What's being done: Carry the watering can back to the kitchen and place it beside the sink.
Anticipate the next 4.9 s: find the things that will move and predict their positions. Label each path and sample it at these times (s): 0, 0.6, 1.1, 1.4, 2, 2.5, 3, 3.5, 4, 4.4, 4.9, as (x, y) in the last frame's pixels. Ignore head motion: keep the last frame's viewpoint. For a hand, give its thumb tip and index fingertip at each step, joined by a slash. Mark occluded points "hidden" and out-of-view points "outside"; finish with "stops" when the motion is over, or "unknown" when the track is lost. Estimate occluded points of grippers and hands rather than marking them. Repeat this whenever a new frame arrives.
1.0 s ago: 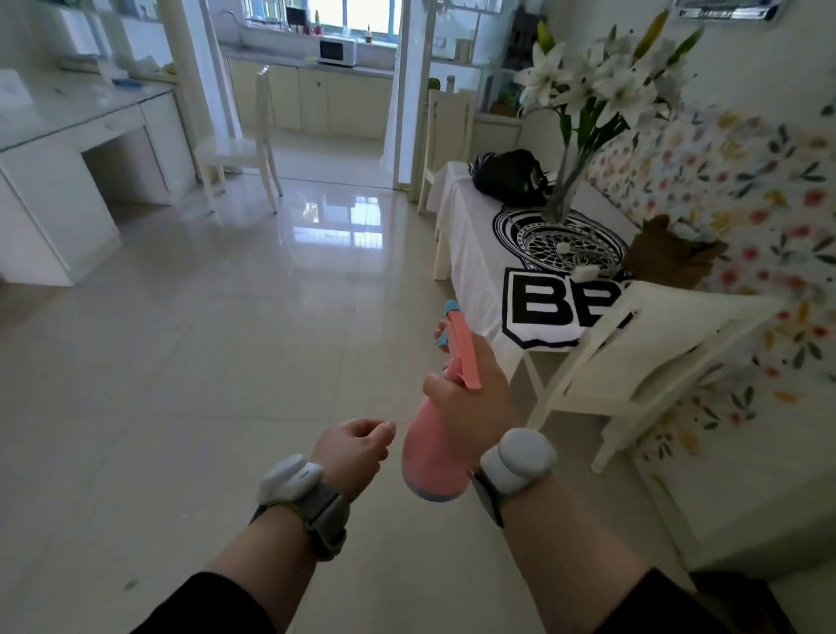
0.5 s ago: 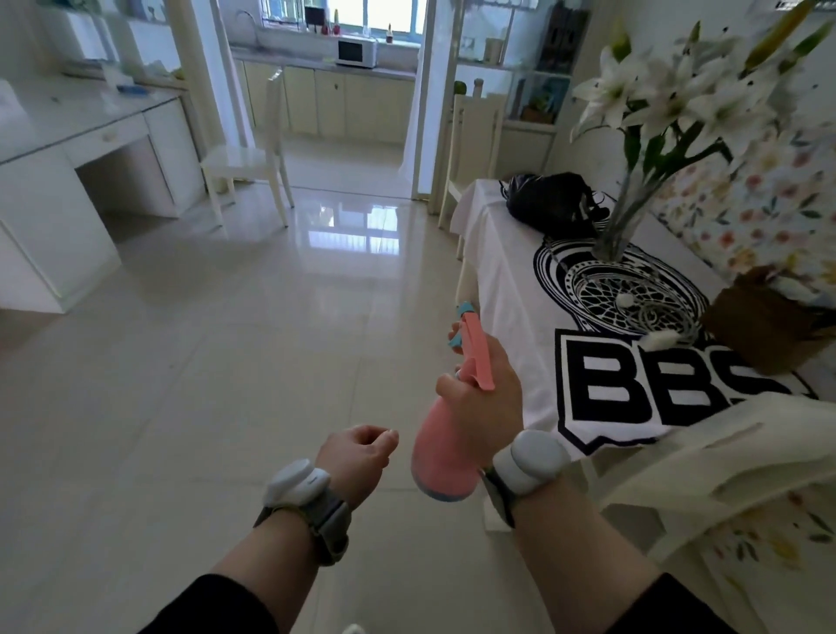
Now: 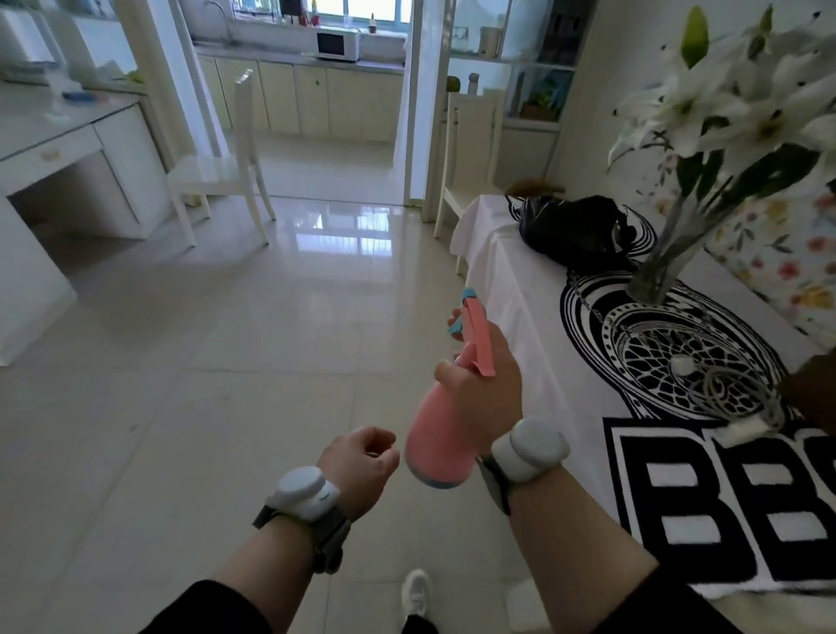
pink spray bottle: (447, 408) (416, 226) (389, 152) (391, 134) (384, 115) (373, 100) (374, 84) (361, 72) (355, 66) (351, 59) (335, 52)
left hand: (397, 443)/(398, 430) (394, 268)/(390, 263) (376, 197)/(376, 206) (375, 163)/(382, 175) (373, 128)/(379, 139) (364, 109)/(368, 118) (367, 92)/(371, 102) (355, 80)/(358, 87) (350, 73)/(353, 79) (346, 65)/(349, 72) (329, 59)/(333, 65)
right hand: (439, 365)/(451, 307) (411, 204)/(416, 167) (388, 139)/(392, 113) (389, 123)/(392, 106) (380, 98)/(382, 77) (368, 85)/(372, 76) (369, 68)/(372, 58) (356, 58)/(360, 52) (350, 54)/(353, 49) (346, 47)/(348, 43) (331, 41)/(332, 36)

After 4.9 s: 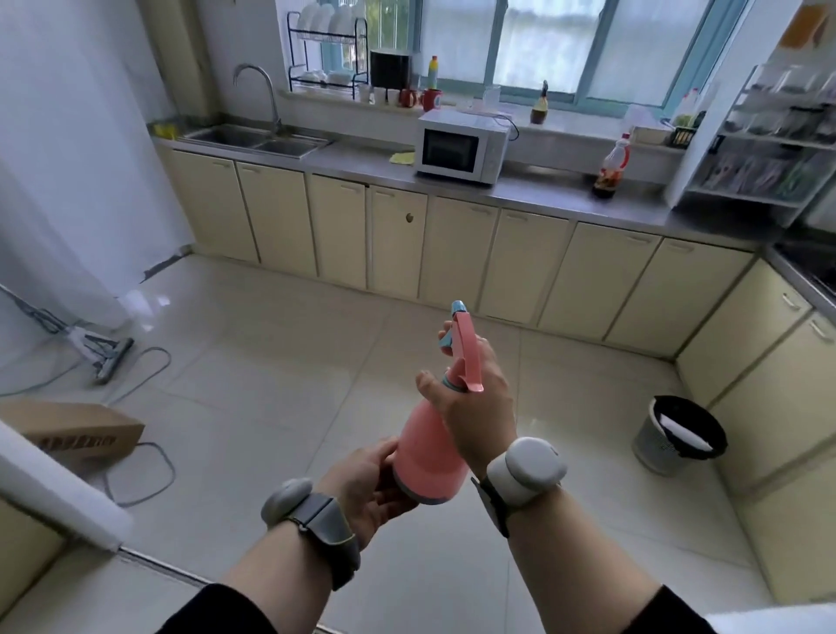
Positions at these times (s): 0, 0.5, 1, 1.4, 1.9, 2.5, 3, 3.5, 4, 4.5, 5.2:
pink spray bottle: (438, 424) (422, 293) (410, 224) (386, 188) (382, 160) (367, 137) (349, 120) (347, 108) (339, 109) (330, 112) (329, 121)
left hand: (400, 439)/(415, 462) (400, 309)/(410, 325) (394, 240)/(402, 249) (372, 199)/(379, 215) (371, 170)/(377, 182) (358, 147)/(364, 155) (343, 131)/(347, 135) (341, 119)/(345, 122) (333, 119)/(336, 120) (324, 130)/(324, 126) (323, 131)/(324, 129)
right hand: (423, 375)/(439, 341) (409, 257)/(419, 238) (399, 196)/(404, 180) (377, 164)/(382, 154) (374, 138)/(378, 127) (359, 119)/(362, 110) (342, 106)/(346, 95) (345, 96)/(345, 87) (338, 97)/(340, 98) (329, 108)/(331, 107) (330, 118)/(330, 118)

